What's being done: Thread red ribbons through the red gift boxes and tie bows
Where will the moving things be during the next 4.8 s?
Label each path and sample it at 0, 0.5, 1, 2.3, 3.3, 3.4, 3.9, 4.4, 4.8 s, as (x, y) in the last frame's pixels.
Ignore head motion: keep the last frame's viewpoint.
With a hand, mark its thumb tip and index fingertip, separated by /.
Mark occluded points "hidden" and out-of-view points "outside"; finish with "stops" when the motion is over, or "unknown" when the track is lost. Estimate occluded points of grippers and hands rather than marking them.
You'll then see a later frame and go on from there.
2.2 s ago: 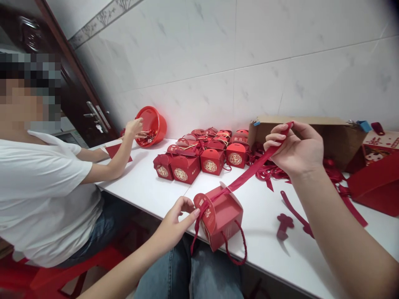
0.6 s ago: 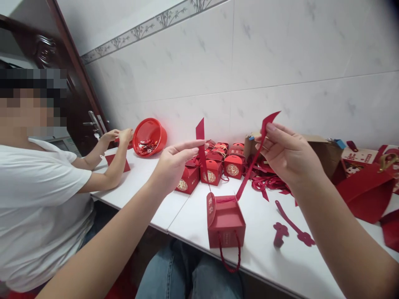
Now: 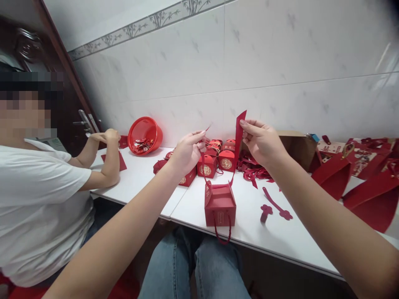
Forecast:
red satin ribbon: (221, 187) (222, 184) (218, 187) (221, 148) (218, 155) (220, 153) (219, 191) stops
left hand: (207, 135)/(204, 135) (203, 127)/(204, 130) (202, 125)/(202, 128) (224, 134)/(213, 127) (215, 145)/(222, 153) (216, 153)/(217, 153) (165, 220)/(165, 219) (213, 193)/(206, 188) (215, 196)/(207, 188)
right hand: (240, 122)/(245, 124) (251, 122)/(254, 123) (240, 121)/(244, 123) (224, 120)/(222, 137) (226, 150)/(219, 152) (231, 145)/(224, 148) (275, 202)/(279, 212) (229, 188)/(235, 192) (225, 193)/(233, 191)

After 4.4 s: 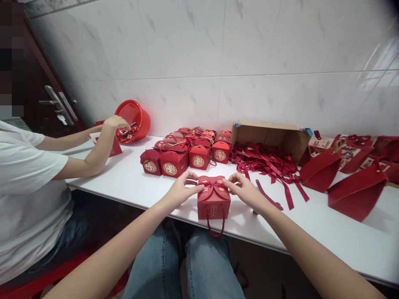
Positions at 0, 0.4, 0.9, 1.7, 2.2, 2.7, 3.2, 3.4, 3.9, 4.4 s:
red satin ribbon: (213, 184) (213, 186) (213, 187) (215, 188) (221, 179) (218, 181) (210, 184) (209, 183) (210, 179) (212, 183)
left hand: (206, 187)/(198, 181) (208, 189)/(200, 181) (211, 188)/(203, 196) (208, 192)/(193, 191) (223, 185)/(219, 183) (216, 179)/(214, 184) (205, 184)/(196, 191) (204, 181)/(199, 184) (213, 158)/(213, 149) (211, 185)/(208, 185)
right hand: (224, 181)/(229, 185) (219, 187)/(227, 185) (218, 188)/(226, 185) (229, 188)/(237, 197) (234, 175)/(230, 174) (217, 185)/(212, 181) (213, 182)/(211, 183) (212, 182)/(211, 183) (210, 182)/(210, 192) (213, 182)/(218, 177)

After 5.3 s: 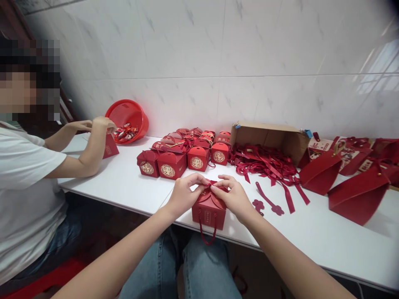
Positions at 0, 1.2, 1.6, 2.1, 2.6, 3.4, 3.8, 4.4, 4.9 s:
left hand: (206, 185)/(207, 186) (208, 191)/(212, 190) (207, 191)/(210, 188) (205, 189)/(203, 190) (206, 196)/(203, 197) (210, 186)/(205, 190) (216, 187)/(199, 192) (216, 194)/(201, 196) (217, 191)/(210, 192)
right hand: (212, 187)/(211, 188) (219, 194)/(220, 188) (220, 187)/(213, 181) (219, 199)/(203, 203) (217, 198)/(202, 203) (221, 194)/(208, 202) (219, 187)/(225, 187) (224, 184)/(232, 185) (218, 190)/(224, 192)

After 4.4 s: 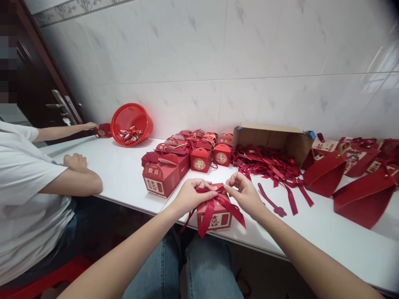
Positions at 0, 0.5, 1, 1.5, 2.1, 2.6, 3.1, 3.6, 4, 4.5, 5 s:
red gift box with cord handles: (214, 211) (214, 212) (216, 212) (216, 211) (217, 213) (217, 212) (218, 211) (217, 204) (251, 192) (367, 200) (369, 179)
red satin ribbon: (216, 193) (216, 193) (218, 193) (218, 195) (218, 197) (220, 196) (221, 197) (218, 193) (254, 178) (383, 198) (390, 179)
left hand: (217, 194)/(203, 196) (219, 192)/(212, 193) (221, 192)/(205, 196) (222, 193)/(211, 195) (223, 195)/(208, 196) (223, 194)/(207, 197) (223, 196)/(212, 197) (198, 203)/(202, 192) (201, 201)/(201, 192) stops
right hand: (225, 184)/(233, 186) (219, 190)/(225, 193) (224, 180)/(227, 187) (219, 189)/(224, 188) (221, 184)/(225, 190) (224, 181)/(227, 187) (226, 181)/(228, 187) (237, 229)/(235, 181) (254, 218)/(264, 177) (352, 210)/outside (353, 206)/(381, 216)

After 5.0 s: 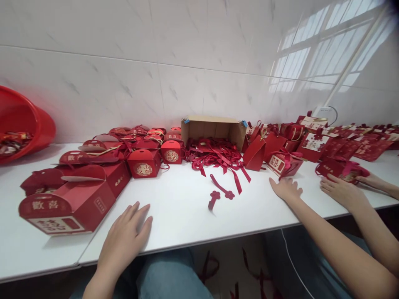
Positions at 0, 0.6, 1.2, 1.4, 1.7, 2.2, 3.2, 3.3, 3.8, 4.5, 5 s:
red gift box with rounded flaps: (69, 204) (69, 204) (69, 204) (69, 204) (69, 204) (69, 204) (69, 204) (69, 204) (69, 204) (60, 220) (148, 193)
red satin ribbon: hidden hidden hidden hidden (218, 160) (221, 159) (151, 212) (155, 210) (167, 199) (172, 207) (184, 209)
long dark red strap with flower-shaped end: (221, 188) (220, 187) hidden hidden hidden hidden (214, 167) stops
left hand: (149, 218)/(147, 207) (148, 221)/(148, 208) (148, 222)/(147, 209) (147, 223)/(148, 209) (147, 223)/(147, 209) (147, 223)/(147, 209) (151, 230)/(158, 219) (150, 230)/(159, 220) (135, 235)/(143, 241) (79, 219)/outside (119, 224)/(110, 204)
right hand: (272, 177)/(284, 178) (214, 200)/(226, 174) (205, 160)/(218, 155) (210, 158)/(216, 155) (216, 161)/(217, 158) (221, 157)/(222, 153) (161, 203)/(144, 201) (166, 191)/(155, 187) (193, 163)/(198, 163) (195, 163)/(200, 164) (176, 174)/(181, 172)

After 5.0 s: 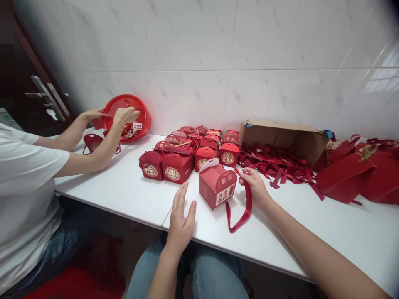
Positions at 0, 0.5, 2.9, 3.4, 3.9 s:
red gift box with rounded flaps: (217, 184) (219, 183) (226, 200) stops
red satin ribbon: (246, 212) (246, 214) hidden hidden (295, 212)
left hand: (194, 203)/(190, 185) (220, 185)/(219, 178) (221, 224)/(229, 214) stops
right hand: (241, 173)/(244, 173) (236, 183)/(242, 183) unknown

